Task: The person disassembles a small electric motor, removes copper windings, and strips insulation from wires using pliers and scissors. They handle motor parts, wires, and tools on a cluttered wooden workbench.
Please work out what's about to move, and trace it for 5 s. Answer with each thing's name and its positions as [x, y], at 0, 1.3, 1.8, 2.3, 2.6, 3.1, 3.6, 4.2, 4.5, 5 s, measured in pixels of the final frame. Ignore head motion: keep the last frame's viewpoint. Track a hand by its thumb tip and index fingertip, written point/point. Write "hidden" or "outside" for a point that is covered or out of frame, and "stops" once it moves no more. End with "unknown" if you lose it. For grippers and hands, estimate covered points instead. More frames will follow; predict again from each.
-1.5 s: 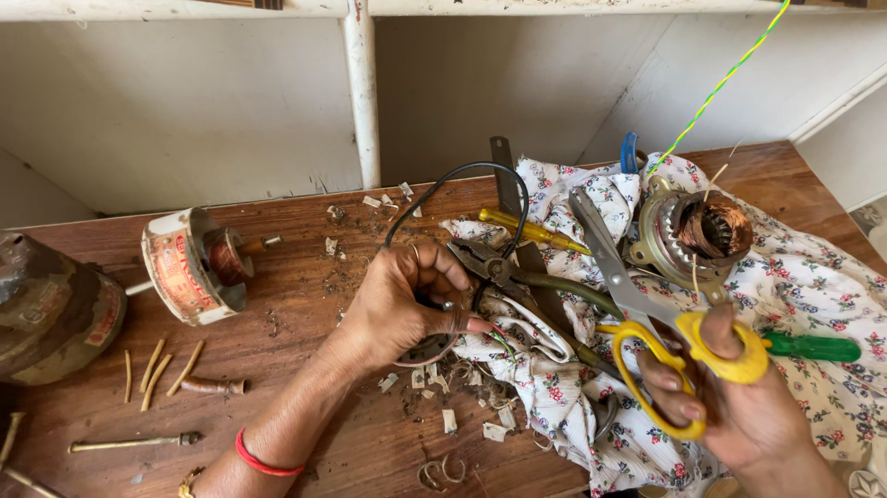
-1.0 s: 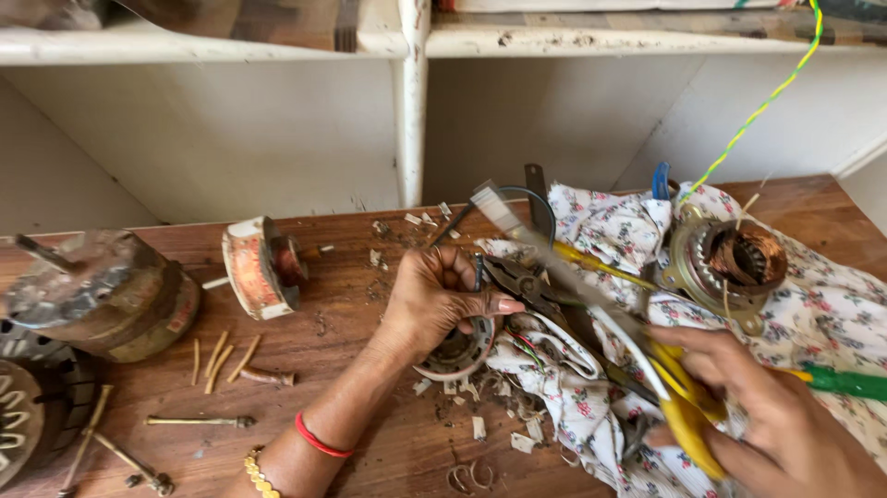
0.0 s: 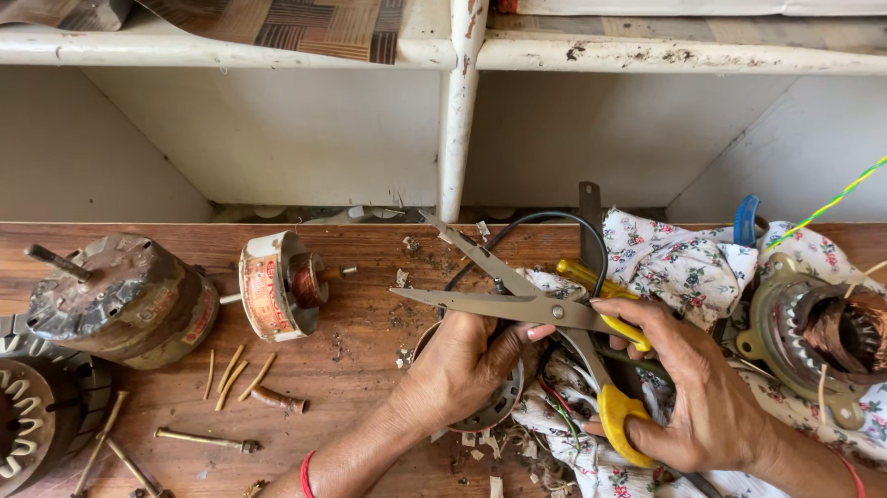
yellow-handled scissors: [557, 311] [573, 313] [571, 317] [575, 320] [573, 325] [579, 324] [578, 324] [575, 315] [577, 318] [577, 335]
black insulated wire: [543, 214] [554, 226] [556, 229] [558, 231] [556, 231] [554, 230] [554, 227] [554, 230] [556, 228] [561, 231]
left hand: [540, 330]/[543, 323] [538, 332]/[546, 330] [538, 333]/[549, 325] [534, 331]/[545, 327] [524, 327]/[542, 313] [519, 329]/[537, 320] [516, 317]/[529, 298] [518, 317]/[534, 320] [518, 328]/[542, 328] [521, 318]/[538, 343]
right hand: [606, 419]/[603, 305] [586, 434]/[628, 335] [590, 427]/[632, 339] [598, 429]/[641, 337] [608, 433]/[638, 350] [620, 425]/[633, 368] [621, 439]/[629, 377] [604, 430]/[634, 344] [613, 434]/[631, 329] [653, 452]/[628, 390]

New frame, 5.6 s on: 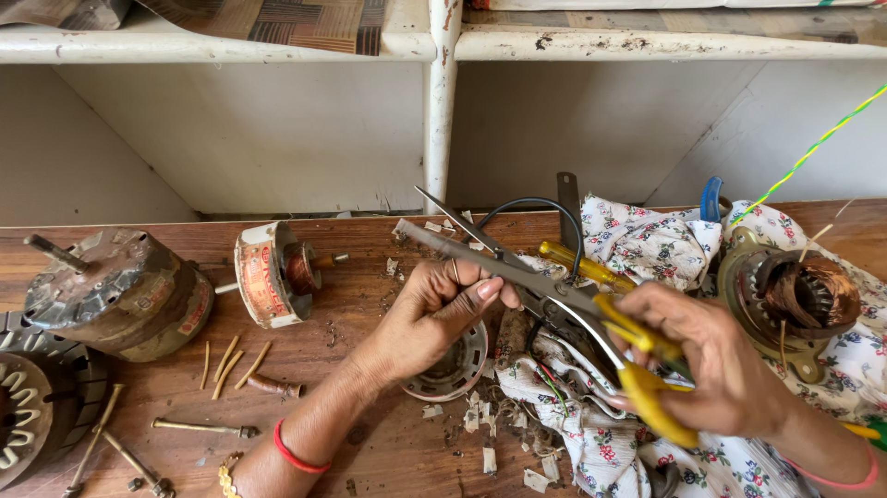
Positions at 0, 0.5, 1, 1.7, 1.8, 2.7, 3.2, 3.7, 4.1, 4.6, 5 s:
yellow-handled scissors: [560, 293] [550, 286] [548, 282] [547, 306] [547, 304] [547, 287] [543, 293] [540, 295] [552, 281] [548, 284] [546, 289]
left hand: [495, 289]/[512, 307] [490, 288]/[494, 300] [490, 286]/[499, 283] [490, 295]/[505, 307] [489, 291]/[504, 305] [480, 283]/[490, 277] [476, 275]/[471, 296] [472, 271]/[473, 287] [478, 275]/[494, 281] [476, 279]/[485, 288] [477, 283]/[488, 296]
right hand: [632, 400]/[616, 330] [599, 386]/[609, 298] [609, 386]/[601, 316] [686, 374]/[597, 356] [677, 375]/[601, 352] [616, 389]/[617, 297] [606, 393]/[591, 338] [673, 347]/[604, 353] [617, 388]/[618, 294] [596, 384]/[625, 289] [592, 375]/[615, 293]

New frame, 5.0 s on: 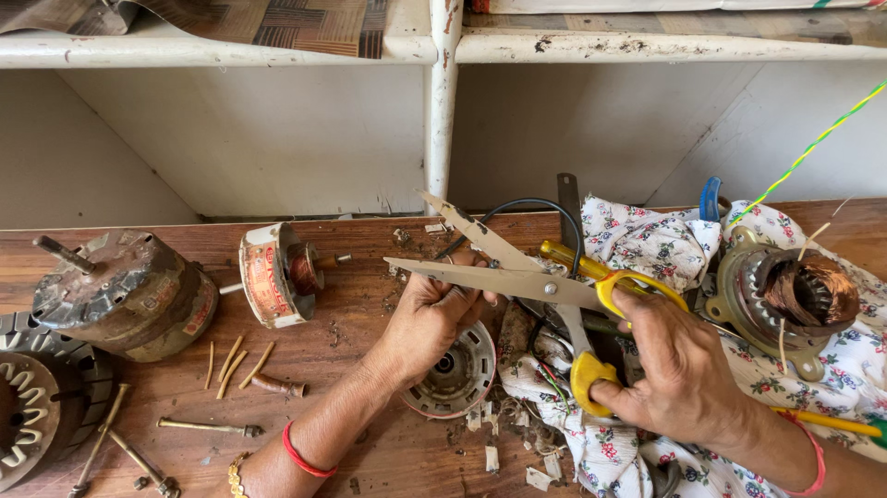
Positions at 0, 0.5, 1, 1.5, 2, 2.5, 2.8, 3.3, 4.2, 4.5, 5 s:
yellow-handled scissors: [550, 289] [546, 305] [550, 289] [547, 289] [546, 307] [558, 298] [553, 284] [542, 287] [558, 296] [554, 281] [550, 279]
left hand: [481, 282]/[492, 295] [477, 266]/[484, 302] [477, 269]/[482, 295] [480, 273]/[482, 295] [475, 260]/[488, 289] [481, 268]/[496, 298] [480, 274]/[492, 279] [490, 278]/[504, 285] [493, 278]/[504, 282] [489, 278]/[502, 273] [485, 275]/[495, 285]
right hand: [596, 375]/[619, 293] [623, 405]/[612, 371] [607, 392]/[614, 327] [603, 388]/[615, 304] [610, 400]/[589, 352] [654, 380]/[617, 344] [616, 381]/[627, 297] [589, 390]/[612, 304] [649, 374]/[609, 329] [609, 384]/[628, 292] [594, 383]/[622, 294]

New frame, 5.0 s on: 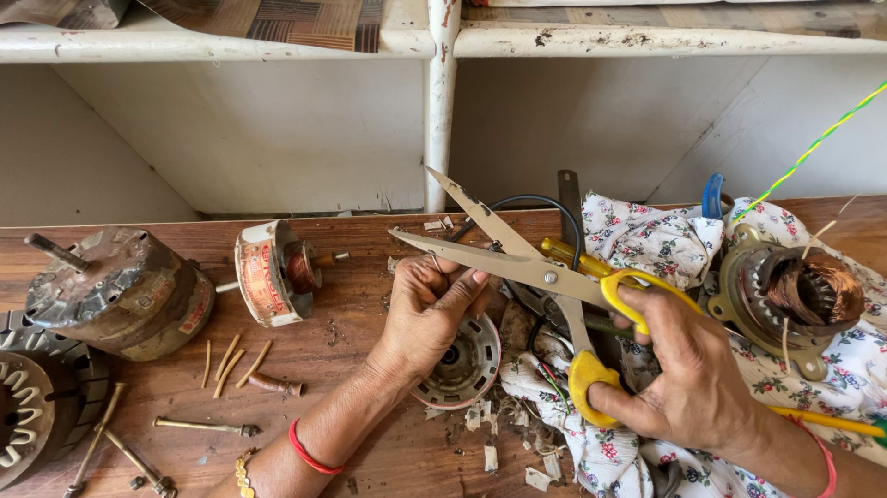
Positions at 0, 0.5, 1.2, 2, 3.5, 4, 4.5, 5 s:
yellow-handled scissors: [550, 277] [549, 289] [581, 245] [567, 285] [585, 299] stops
left hand: [484, 273]/[494, 283] [484, 267]/[495, 277] [498, 280]/[513, 273] [509, 301]/[517, 291] [510, 301]/[508, 309] [517, 317]/[500, 314] [533, 326]/[536, 330] [518, 312]/[522, 297]
right hand: [595, 381]/[622, 292] [625, 381]/[612, 349] [641, 352]/[641, 289] [591, 313]/[574, 272] [542, 302]/[523, 293] [550, 303]/[543, 295] [590, 243]/[577, 238] [543, 305]/[537, 285]

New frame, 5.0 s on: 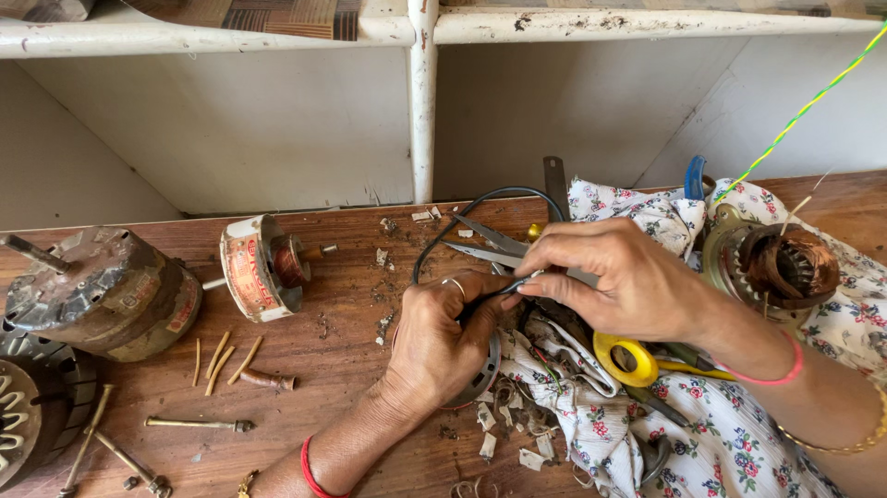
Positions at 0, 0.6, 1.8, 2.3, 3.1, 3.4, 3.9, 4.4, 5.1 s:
yellow-handled scissors: [571, 279] [571, 279] [557, 271] [560, 267] [559, 245] [524, 247] [524, 254] [526, 260] [530, 269]
left hand: [507, 298]/[510, 284] [515, 308]/[508, 317] [473, 263]/[474, 259] [471, 256]/[475, 256] [455, 246]/[460, 244] [464, 255]/[470, 246] [472, 260]/[474, 254] [473, 267]/[481, 262] [466, 260]/[477, 280]
right hand: [531, 291]/[524, 271] [531, 282]/[526, 292] [592, 329]/[603, 277] [626, 354]/[600, 287] [601, 355]/[595, 253] [572, 337]/[589, 236] [574, 343]/[582, 242] [550, 357]/[591, 263] [582, 350]/[588, 283]

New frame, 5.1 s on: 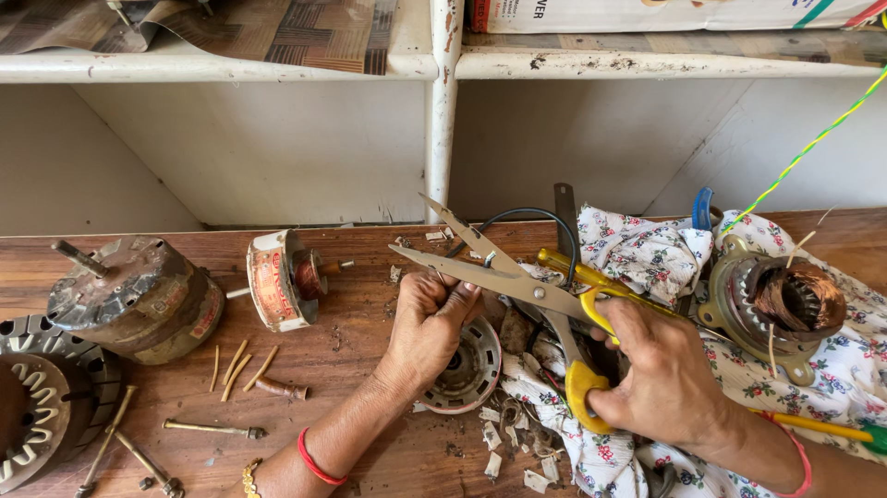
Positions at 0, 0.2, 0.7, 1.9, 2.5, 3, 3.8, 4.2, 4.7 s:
yellow-handled scissors: [539, 293] [543, 292] [543, 296] [544, 305] [554, 287] [541, 301] [530, 308] [534, 311] [540, 312]
left hand: [477, 281]/[487, 301] [471, 276]/[482, 288] [471, 271]/[487, 284] [490, 290]/[490, 291] [487, 292]/[484, 291] [486, 290]/[480, 293] [491, 299]/[492, 290] stops
right hand: [588, 375]/[595, 309] [602, 377]/[596, 327] [584, 401]/[595, 346] [583, 396]/[592, 354] [597, 405]/[608, 326] [558, 423]/[593, 339] [539, 418]/[586, 336] [547, 430]/[590, 343] [599, 404]/[602, 346]

